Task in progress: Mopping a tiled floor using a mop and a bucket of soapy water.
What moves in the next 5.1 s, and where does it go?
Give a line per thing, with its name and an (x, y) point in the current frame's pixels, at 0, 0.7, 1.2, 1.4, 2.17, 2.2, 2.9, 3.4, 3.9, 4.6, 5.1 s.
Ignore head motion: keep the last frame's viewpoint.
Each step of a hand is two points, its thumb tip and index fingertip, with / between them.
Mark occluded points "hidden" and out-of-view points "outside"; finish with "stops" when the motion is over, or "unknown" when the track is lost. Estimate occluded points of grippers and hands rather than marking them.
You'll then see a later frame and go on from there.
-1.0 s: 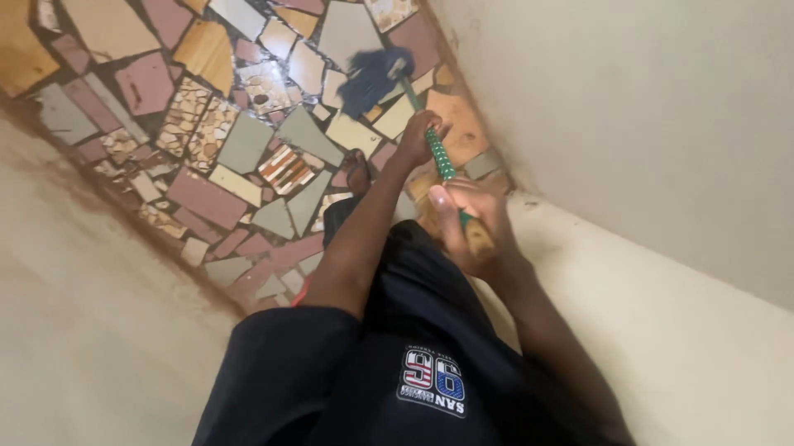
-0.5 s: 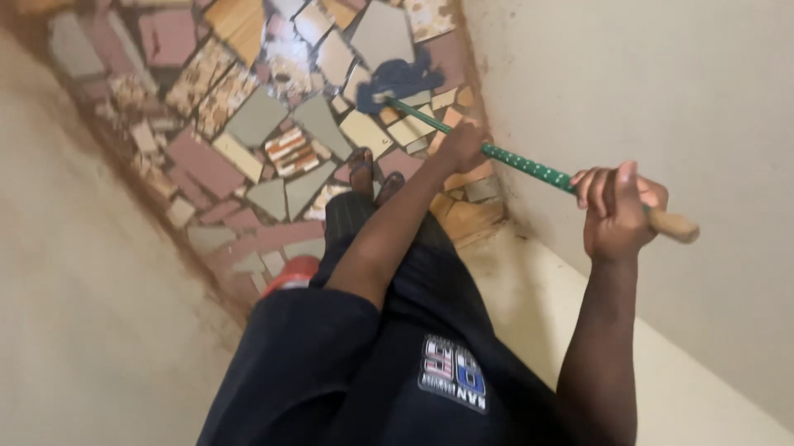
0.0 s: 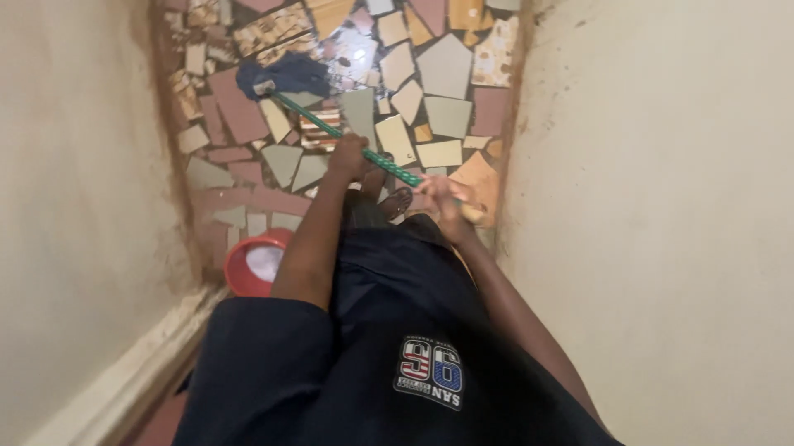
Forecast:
mop with green dotted handle and blue head: (371, 157) (365, 184) (442, 176) (441, 190) (178, 137) (166, 134) (137, 1) outside outside outside outside
left hand: (368, 154)/(365, 152) (368, 158)/(365, 159) (453, 166)/(448, 164) (441, 186)/(439, 184) (220, 133)/(221, 138) (210, 128)/(214, 135) (204, 6)/(211, 17) (200, 9)/(194, 34) outside outside outside
right hand: (443, 181)/(424, 198) (378, 238)/(401, 254) (467, 210)/(466, 238) (512, 223)/(493, 253) (176, 140)/(184, 167) (154, 139)/(167, 167) outside/(63, 28) outside outside outside outside

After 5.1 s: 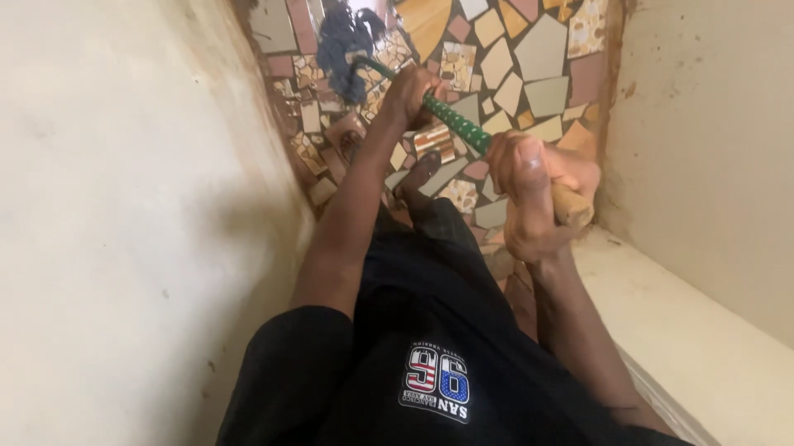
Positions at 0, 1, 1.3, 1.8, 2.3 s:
mop with green dotted handle and blue head: (434, 105) (426, 92) (413, 42) (477, 23) (465, 33)
left hand: (445, 89)/(427, 107) (442, 61)/(421, 87) (434, 11)/(407, 32) (486, 11)/(464, 42) (460, 19)/(449, 43)
right hand: (528, 153)/(514, 203) (530, 103)/(517, 165) (457, 94)/(458, 135) outside/(653, 13) outside/(610, 46)

